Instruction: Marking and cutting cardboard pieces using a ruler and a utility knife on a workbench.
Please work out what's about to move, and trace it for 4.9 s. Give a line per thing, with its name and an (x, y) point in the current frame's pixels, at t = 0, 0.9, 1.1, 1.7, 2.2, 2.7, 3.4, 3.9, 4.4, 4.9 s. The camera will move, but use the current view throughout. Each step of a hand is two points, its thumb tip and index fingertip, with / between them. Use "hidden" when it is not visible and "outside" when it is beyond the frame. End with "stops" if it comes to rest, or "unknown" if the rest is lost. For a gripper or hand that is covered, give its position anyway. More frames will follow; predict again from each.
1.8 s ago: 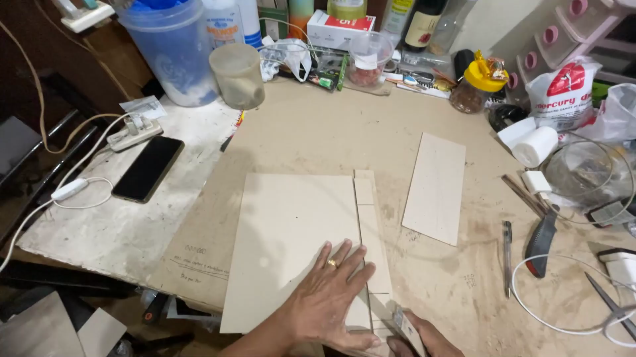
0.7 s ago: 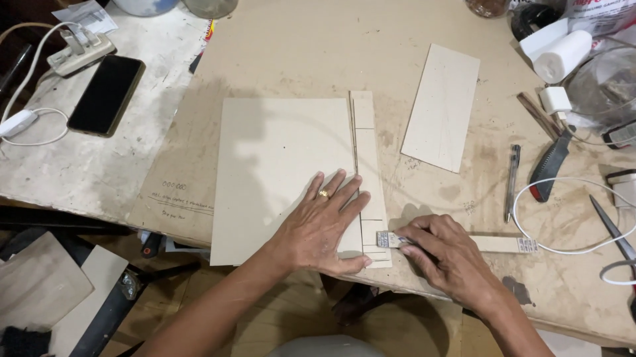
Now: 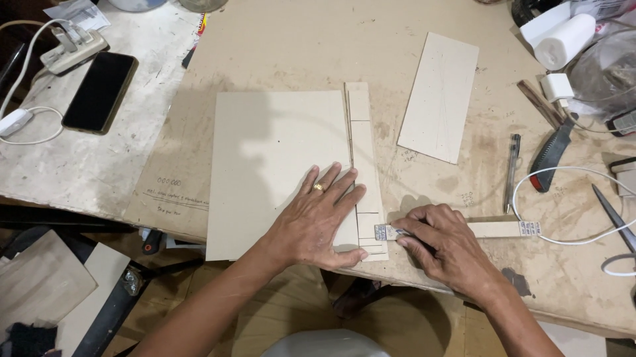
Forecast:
metal ruler with green backing: (459, 230) (461, 230) (460, 231) (461, 231) (464, 237) (450, 241) (458, 238) stops
ballpoint pen: (511, 173) (511, 173) (511, 173) (511, 173) (511, 173) (511, 173) (438, 298) (420, 293) stops
left hand: (362, 258)/(362, 190) (363, 258)/(362, 190) (369, 260)/(365, 189) (370, 245)/(372, 230) (369, 238)/(378, 232) stops
right hand: (402, 243)/(392, 224) (401, 244)/(392, 224) (402, 243)/(392, 224) (401, 243)/(392, 224) (400, 242)/(392, 226) (483, 202)/(478, 210) (408, 270)/(405, 253) (394, 264)/(395, 251) stops

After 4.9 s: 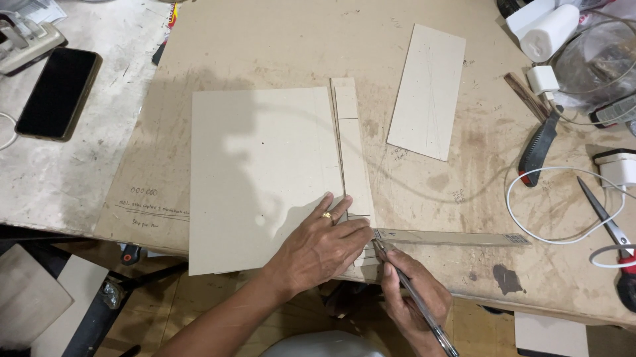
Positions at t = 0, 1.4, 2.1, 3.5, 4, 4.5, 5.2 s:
metal ruler with green backing: (449, 238) (452, 241) (477, 265) (423, 244) (436, 223) (446, 228) (567, 258)
ballpoint pen: (416, 297) (478, 160) (498, 162) stops
large cardboard sheet with dark dot: (265, 178) (265, 178) (265, 178) (299, 187) (268, 152) (310, 159) (405, 290)
left hand: (359, 242)/(367, 234) (361, 237)/(367, 234) (265, 219)/(256, 195) (227, 231)/(217, 197) (237, 236)/(291, 243) (245, 192)/(239, 167) (303, 269)/(310, 247)
right hand: (390, 266)/(390, 253) (462, 172)/(479, 198) (426, 255)/(418, 221) (379, 239)/(370, 232) (390, 232)/(379, 203) (408, 232)/(387, 205) (501, 239)/(547, 275)

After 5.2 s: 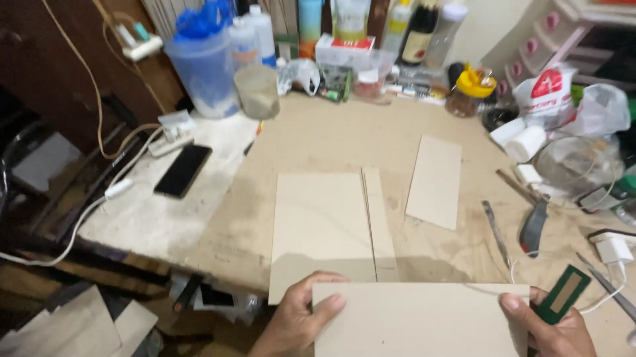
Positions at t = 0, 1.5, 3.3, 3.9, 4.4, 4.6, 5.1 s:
metal ruler with green backing: (555, 305) (437, 323) (466, 301) (499, 295) (487, 305) (482, 310) (441, 331)
large cardboard sheet with dark dot: (421, 327) (330, 288) (342, 267) (369, 248) (243, 202) (260, 187) (271, 187)
large plain cardboard sheet: (322, 233) (322, 233) (322, 233) (322, 233) (322, 233) (322, 233) (330, 253)
left hand: (339, 298)/(344, 285) (266, 294)/(255, 278) (252, 192)/(257, 200) (246, 214)/(239, 195) (201, 223)/(209, 218) (216, 203)/(215, 202) (234, 206)/(243, 203)
right hand: (500, 291)/(542, 321) (395, 323)/(392, 313) (428, 288)/(443, 321) (461, 286)/(459, 294) (469, 289)/(472, 264) (462, 302)/(463, 283) (383, 310)/(398, 284)

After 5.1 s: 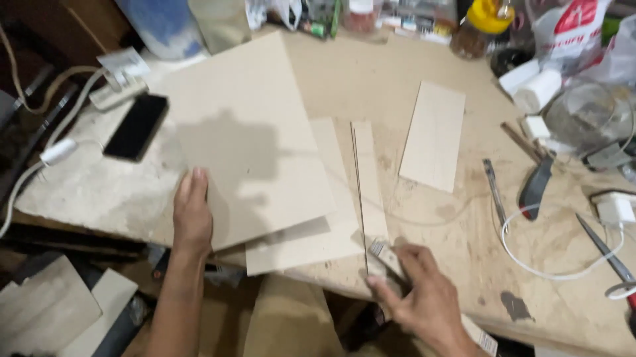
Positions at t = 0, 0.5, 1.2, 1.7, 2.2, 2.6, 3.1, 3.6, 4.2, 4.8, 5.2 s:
metal ruler with green backing: (432, 299) (400, 275) (395, 266) (397, 262) (425, 258) (437, 262) (453, 257) (453, 258) (453, 258) (453, 257) (472, 272)
large cardboard sheet with dark dot: (243, 144) (246, 192) (273, 159) (269, 157) (273, 181) (304, 103) (335, 94) (339, 104) (325, 94) (274, 98) (285, 186)
large plain cardboard sheet: (313, 223) (326, 187) (346, 192) stops
left hand: (197, 170)/(211, 164) (196, 206)/(197, 202) (218, 160)/(221, 160) (216, 163)/(221, 167) (223, 188)/(228, 187) (253, 123)/(265, 126) (286, 102)/(294, 113) (287, 105)/(292, 114) (277, 95)/(289, 110) (223, 119)/(227, 127) (256, 202)/(243, 177)
right hand: (372, 279)/(388, 250) (375, 269)/(391, 246) (376, 264)/(398, 248) (373, 259)/(398, 246) (405, 260)/(406, 250) (411, 265)/(420, 244) (424, 260)/(427, 244) (423, 262)/(428, 243) (423, 260)/(427, 245) (436, 259)/(436, 236) (421, 264)/(417, 242)

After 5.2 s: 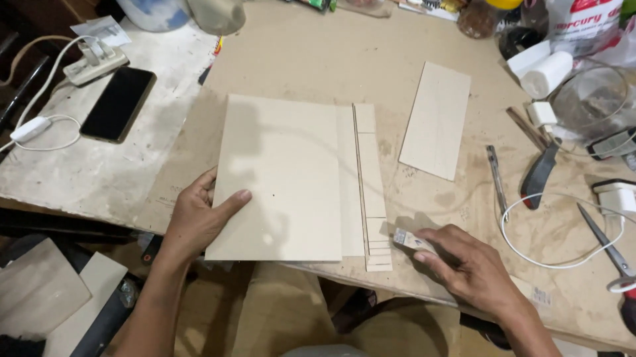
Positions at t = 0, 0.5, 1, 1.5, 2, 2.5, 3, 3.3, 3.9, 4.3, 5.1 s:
metal ruler with green backing: (472, 267) (455, 244) (459, 246) (439, 245) (431, 205) (429, 199) stops
large cardboard sheet with dark dot: (278, 175) (279, 177) (271, 173) (265, 173) (265, 174) (267, 172) (281, 178) (293, 185) (283, 191) (297, 203) (290, 185)
narrow marked cardboard strip: (372, 184) (372, 184) (372, 184) (378, 179) (371, 174) (363, 175) (361, 175) (362, 175) (357, 174) (366, 169) (361, 175)
left hand: (247, 192)/(234, 165) (248, 198)/(213, 166) (239, 193)/(209, 161) (228, 190)/(202, 162) (227, 189)/(200, 161) (228, 189)/(203, 160) (247, 200)/(209, 167) (266, 208)/(227, 173) (252, 208)/(213, 164) (263, 212)/(235, 161) (254, 194)/(224, 155)
right hand: (419, 258)/(416, 235) (407, 253)/(399, 233) (411, 249)/(404, 230) (385, 251)/(379, 231) (378, 202)/(372, 194) (376, 202)/(370, 189) (380, 193)/(370, 185) stops

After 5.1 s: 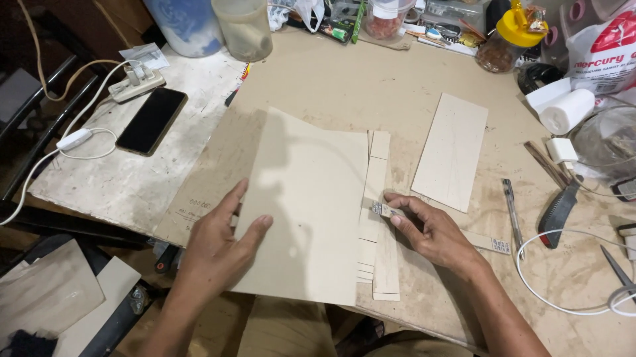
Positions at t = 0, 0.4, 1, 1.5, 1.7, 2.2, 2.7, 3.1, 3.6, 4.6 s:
metal ruler with green backing: (441, 228) (441, 228) (440, 227) (442, 238) (441, 237) (441, 237) (440, 236) (457, 257) (462, 276) (461, 276)
large cardboard sheet with dark dot: (303, 208) (300, 200) (305, 209) (310, 209) (310, 214) (310, 225) (309, 227) (290, 227) (299, 220) (308, 185)
left hand: (267, 216)/(243, 176) (263, 214)/(239, 171) (271, 217)/(251, 180) (274, 216)/(253, 182) (274, 224)/(253, 189) (272, 238)/(251, 200) (271, 241)/(249, 204) (248, 249)/(227, 211) (256, 239)/(233, 202) (285, 212)/(250, 168)
right hand: (392, 218)/(386, 211) (391, 218)/(385, 211) (392, 220)/(384, 214) (392, 229)/(386, 222) (393, 231)/(386, 220) (392, 231)/(386, 220) (394, 232)/(386, 218) (412, 250)/(405, 235) (416, 283)/(410, 265) (411, 283)/(404, 265)

